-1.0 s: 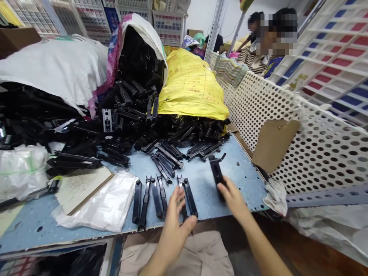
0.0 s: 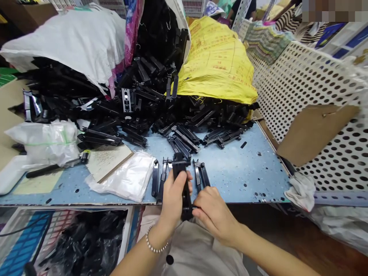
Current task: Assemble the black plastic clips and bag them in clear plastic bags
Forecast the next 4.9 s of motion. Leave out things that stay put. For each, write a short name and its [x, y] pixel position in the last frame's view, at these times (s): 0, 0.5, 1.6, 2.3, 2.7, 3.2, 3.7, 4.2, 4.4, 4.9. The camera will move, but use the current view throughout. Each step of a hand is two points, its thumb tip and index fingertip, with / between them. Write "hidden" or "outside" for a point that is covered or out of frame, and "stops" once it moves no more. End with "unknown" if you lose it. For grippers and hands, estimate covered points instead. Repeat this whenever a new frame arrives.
black plastic clip: [182, 186] [200, 185] [207, 183] stops
black plastic clip: [201, 175] [213, 181] [222, 181] [222, 181] [216, 169] [223, 178] stops
black plastic clip: hidden hidden [182, 179] [176, 181] [174, 181] [167, 180] [165, 171] [144, 161] [151, 159] [149, 160]
clear plastic bag: hidden hidden hidden hidden hidden hidden [135, 175] [128, 178] [132, 176] [132, 177]
left hand: [186, 174]/[190, 175] [199, 169]/[194, 160] [176, 162]/[179, 155] [174, 166]/[173, 159] [172, 169]/[172, 168] [151, 177]/[149, 168] [137, 175]/[137, 180] [130, 174]/[122, 173] [134, 172]/[130, 171] [139, 180]/[142, 183]
right hand: [195, 214]/[195, 215] [215, 178]/[211, 165] [194, 156]/[193, 155] [183, 209]/[187, 200] [212, 179]/[207, 164] [171, 198]/[169, 181] [170, 178]/[166, 182] [147, 164]/[142, 169] [155, 164]/[150, 168] [157, 165]/[151, 170]

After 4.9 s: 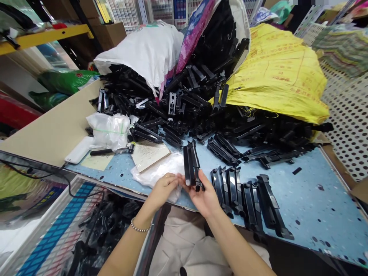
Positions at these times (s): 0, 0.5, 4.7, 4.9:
black plastic clip: [192, 165] [198, 170] hidden hidden
left hand: [178, 181]/[180, 185] [175, 179]/[177, 178] unknown

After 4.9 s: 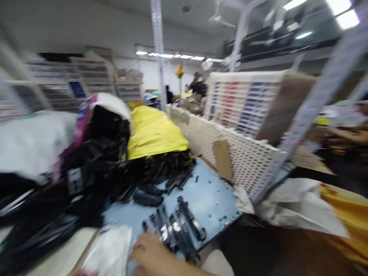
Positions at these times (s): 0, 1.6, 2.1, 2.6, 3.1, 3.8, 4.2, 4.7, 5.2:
black plastic clip: [152, 228] hidden outside [107, 263] outside hidden hidden hidden hidden
black plastic clip: [165, 227] [165, 227] [165, 227] [165, 227] [167, 226] [121, 245] [132, 235] [121, 257] outside
clear plastic bag: hidden [103, 266] [100, 262] [106, 262] outside hidden hidden hidden hidden
clear plastic bag: hidden hidden hidden hidden hidden [97, 274] [99, 267] [114, 258] outside

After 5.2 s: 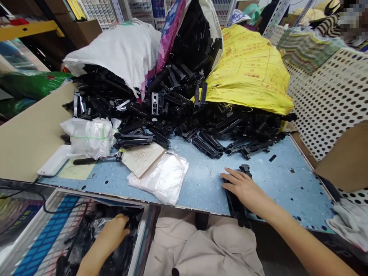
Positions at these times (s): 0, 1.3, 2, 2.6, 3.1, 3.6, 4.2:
black plastic clip: [235, 201] [178, 192] [186, 182] [111, 231] hidden hidden hidden
black plastic clip: [250, 188] [250, 188] [250, 188] [250, 188] [234, 186] [192, 183] [189, 194]
clear plastic bag: [164, 178] [168, 175] [187, 176] [102, 229] hidden hidden hidden
left hand: [124, 232]/[131, 226] [161, 184]/[172, 172] [180, 209]/[198, 193] [125, 232]/[131, 230] [171, 180]/[171, 184] [170, 185]/[170, 188] [165, 180]/[165, 183]
right hand: [238, 188]/[225, 188] [181, 196]/[176, 202] [187, 192]/[188, 194] [263, 185]/[254, 179] [237, 193]/[241, 200] [202, 186]/[197, 192] [200, 193]/[198, 201]

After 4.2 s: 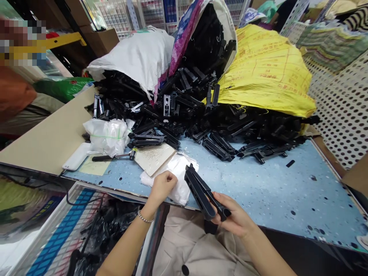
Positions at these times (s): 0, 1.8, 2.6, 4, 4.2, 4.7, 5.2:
black plastic clip: hidden [220, 156] [255, 193] [250, 196] stops
black plastic clip: hidden hidden hidden [214, 156] [229, 174] [222, 181] [221, 186]
black plastic clip: hidden hidden hidden [250, 132] [250, 132] [250, 132] [233, 154]
right hand: [211, 195]/[209, 203] [221, 167]/[220, 165] [249, 165]/[248, 173] [226, 163]/[222, 157] [239, 157]/[234, 164] [233, 204]/[226, 201] [229, 159]/[234, 155]

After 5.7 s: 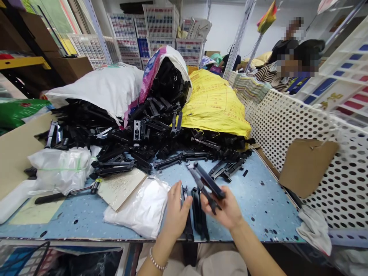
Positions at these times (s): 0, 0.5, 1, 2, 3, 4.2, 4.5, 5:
black plastic clip: [186, 211] hidden hidden [204, 186] stops
black plastic clip: [206, 186] [192, 223] [181, 215] [188, 202] stops
black plastic clip: hidden hidden hidden [221, 193] [186, 211] hidden hidden hidden
black plastic clip: hidden hidden hidden hidden hidden [206, 215] [202, 222] [194, 225]
left hand: [187, 196]/[184, 183] [193, 205]/[188, 192] [181, 194]/[177, 188] [204, 199]/[204, 187] [185, 192]/[188, 196] [211, 213]/[202, 190] [207, 219]/[196, 193] [200, 217]/[194, 196]
right hand: [213, 186]/[199, 193] [203, 201]/[200, 194] [194, 234]/[193, 228] [241, 205]/[240, 194] [194, 238]/[194, 229] [215, 205]/[214, 197] [213, 208]/[209, 203] [207, 208]/[207, 211]

